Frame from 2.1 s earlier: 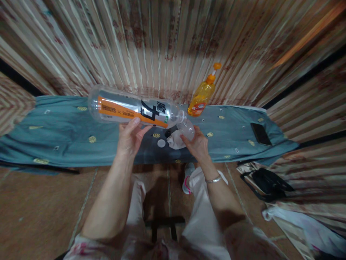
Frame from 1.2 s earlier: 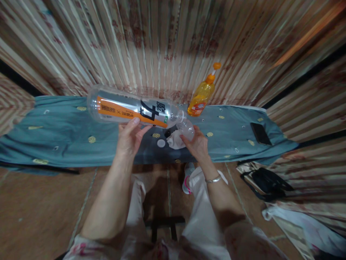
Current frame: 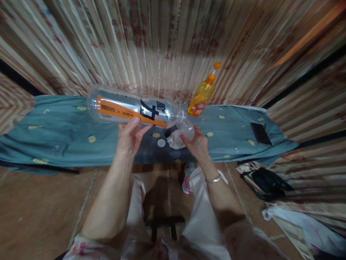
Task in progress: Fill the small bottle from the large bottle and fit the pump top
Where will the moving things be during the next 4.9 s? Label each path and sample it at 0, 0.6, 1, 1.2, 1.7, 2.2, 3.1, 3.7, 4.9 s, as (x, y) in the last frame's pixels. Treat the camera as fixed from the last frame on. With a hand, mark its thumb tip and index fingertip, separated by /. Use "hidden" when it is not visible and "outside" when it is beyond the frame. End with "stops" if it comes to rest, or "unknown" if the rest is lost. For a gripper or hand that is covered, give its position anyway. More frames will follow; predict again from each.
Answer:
large clear bottle with orange and silver label: (134, 108) (134, 108) (134, 108) (135, 109) (135, 109) (141, 112) (153, 104) (163, 97) (153, 102)
small clear plastic bottle: (186, 127) (186, 127) (186, 127) (186, 127) (186, 126) (188, 128) (191, 126) (196, 127) (195, 127)
left hand: (140, 118)/(136, 117) (140, 118)/(136, 117) (141, 118)/(137, 118) (141, 117)/(136, 118) (141, 117)/(136, 121) (145, 120)/(140, 119) (156, 112)/(150, 111) (165, 105)/(162, 105) (157, 110)/(152, 109)
right hand: (181, 135)/(191, 126) (181, 135)/(191, 126) (181, 134)/(191, 126) (181, 135)/(192, 126) (182, 135)/(191, 126) (183, 135)/(192, 126) (185, 134)/(194, 127) (187, 134)/(198, 128) (186, 135)/(198, 128)

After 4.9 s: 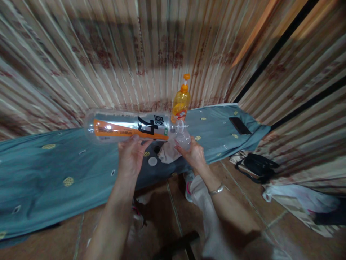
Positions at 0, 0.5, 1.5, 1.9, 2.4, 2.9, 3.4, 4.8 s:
large clear bottle with orange and silver label: (134, 127) (131, 126) (125, 125) stops
left hand: (140, 135)/(135, 134) (137, 135)/(132, 139) (134, 133)/(127, 132) stops

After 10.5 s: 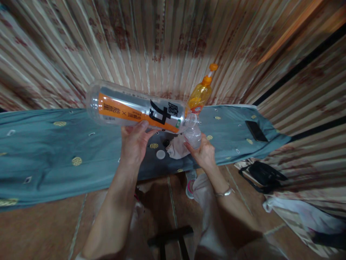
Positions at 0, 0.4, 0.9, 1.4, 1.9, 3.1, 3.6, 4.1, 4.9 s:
left hand: (149, 122)/(140, 120) (150, 122)/(140, 121) (149, 122)/(140, 118) (150, 121)/(141, 119) (149, 122)/(139, 128) (150, 121)/(143, 116) (150, 121)/(141, 118) (150, 121)/(141, 118) (149, 120)/(140, 125)

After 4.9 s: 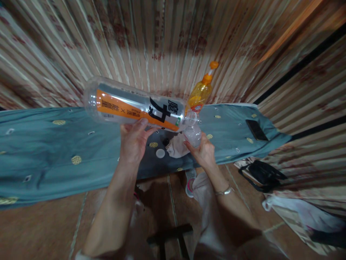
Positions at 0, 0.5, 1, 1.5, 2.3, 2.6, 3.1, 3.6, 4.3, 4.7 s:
large clear bottle with orange and silver label: (139, 106) (139, 107) (140, 107) (139, 108) (138, 111) (137, 111) (136, 111) stops
left hand: (149, 119)/(139, 123) (149, 119)/(141, 117) (149, 119)/(140, 120) (147, 118)/(141, 119) (144, 120)/(141, 121) (143, 120)/(140, 121) (143, 119)/(135, 127) (143, 119)/(137, 127) (141, 120)/(135, 123) (140, 121)/(135, 122)

